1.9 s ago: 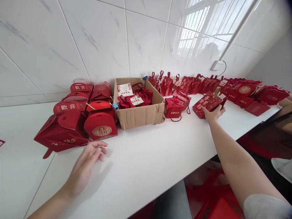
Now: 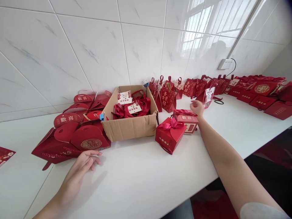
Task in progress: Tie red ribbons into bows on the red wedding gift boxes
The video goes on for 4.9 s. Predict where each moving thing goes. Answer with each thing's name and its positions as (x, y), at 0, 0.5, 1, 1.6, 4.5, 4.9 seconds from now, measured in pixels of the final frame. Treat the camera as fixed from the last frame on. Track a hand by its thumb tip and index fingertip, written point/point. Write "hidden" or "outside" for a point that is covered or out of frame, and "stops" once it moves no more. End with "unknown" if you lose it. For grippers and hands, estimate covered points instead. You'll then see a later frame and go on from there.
red triangular gift box with white tag: (206, 97) (204, 98) (175, 97) stops
gift box with cartoon wedding couple: (5, 156) (5, 156) (5, 156) (5, 156) outside (84, 168)
right hand: (188, 104)/(189, 103) (195, 105)/(198, 101) (187, 105)/(185, 105) (190, 136)/(202, 108) (194, 116)/(204, 115) (164, 98)/(169, 86)

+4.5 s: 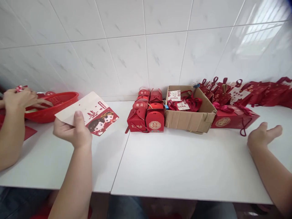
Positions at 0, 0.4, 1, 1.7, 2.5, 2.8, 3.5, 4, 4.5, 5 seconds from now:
gift box with cartoon wedding couple: (90, 116) (142, 137) (148, 136) (147, 137) (149, 138) stops
dark red strap with flower end: hidden hidden hidden hidden hidden hidden (198, 101) (224, 95) (184, 147) (175, 152)
left hand: (80, 110)/(74, 110) (135, 127)/(132, 127) (147, 136)/(145, 129) (147, 137)/(147, 131) (148, 138)/(148, 131) stops
right hand: (263, 121)/(280, 124) (237, 94)/(245, 82) (195, 129)/(188, 132) (181, 122)/(187, 132) (181, 125)/(194, 126) (191, 118)/(194, 120) (196, 97)/(196, 105) (262, 78)/(252, 95) (193, 139)/(195, 141) (179, 164)/(168, 145)

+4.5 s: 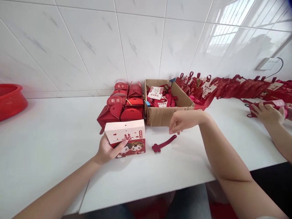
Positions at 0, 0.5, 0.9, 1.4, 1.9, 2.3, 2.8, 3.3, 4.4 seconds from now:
gift box with cartoon wedding couple: (127, 139) (128, 138) (129, 139) (128, 138) (127, 142) (127, 145) (126, 144) (127, 144) (124, 148)
dark red strap with flower end: (163, 144) (155, 149) (155, 143) (154, 145) (154, 148) (147, 157) (131, 158) (128, 162) hidden
left hand: (125, 141)/(124, 132) (126, 141)/(123, 131) (126, 141)/(122, 131) (126, 141)/(122, 131) (120, 139)/(104, 121) (118, 143)/(120, 135) (121, 159)/(130, 151) (123, 156)/(125, 157) (121, 143)/(120, 134)
right hand: (172, 135)/(174, 136) (159, 162)/(148, 143) (160, 142)/(158, 143) (161, 139)/(160, 141) (162, 139)/(151, 153) (152, 162)/(145, 170) (133, 156)/(129, 162) (132, 157)/(127, 164) (139, 144)/(127, 152)

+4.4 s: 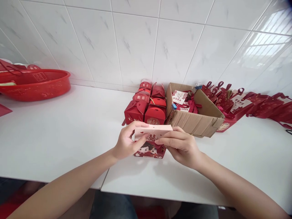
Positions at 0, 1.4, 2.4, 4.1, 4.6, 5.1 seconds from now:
gift box with cartoon wedding couple: (151, 141) (163, 127) (184, 137) (173, 115) (173, 129) (171, 140)
dark red strap with flower end: hidden (178, 101) (171, 99) (201, 117) (216, 120) (233, 114)
left hand: (147, 136)/(148, 127) (177, 118)/(166, 103) (159, 98)/(158, 90) (189, 106)/(195, 106) (195, 117)/(201, 118) unknown
right hand: (166, 141)/(156, 146) (179, 103)/(176, 101) (190, 107)/(186, 105) (200, 119)/(191, 128) (208, 121)/(212, 130) (208, 120)/(220, 126)

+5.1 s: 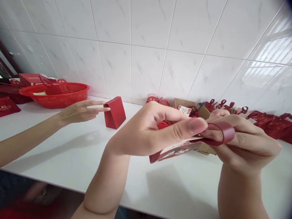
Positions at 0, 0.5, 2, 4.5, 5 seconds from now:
gift box with cartoon wedding couple: (178, 149) (180, 150) (198, 119) (257, 122) (248, 131)
dark red strap with flower end: (221, 133) (223, 136) (212, 142) (275, 105) hidden
left hand: (204, 125)/(200, 135) (209, 131)/(205, 141) (189, 122)/(204, 139) unknown
right hand: (207, 136)/(212, 141) (209, 136)/(210, 145) (203, 133)/(208, 129) (259, 117)/(269, 118) unknown

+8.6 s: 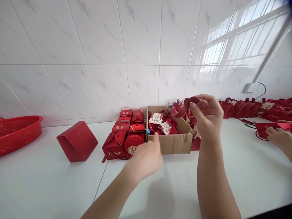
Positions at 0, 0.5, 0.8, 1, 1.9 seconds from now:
dark red strap with flower end: (185, 107) (218, 103) (226, 103) (226, 105) (190, 119)
white card tag with red print: (156, 118) (150, 108) (146, 100) (143, 96) (76, 136)
right hand: (191, 105)/(195, 99) (229, 99)/(235, 97) (235, 100)/(246, 97) (234, 102)/(246, 98) (195, 117)/(202, 110)

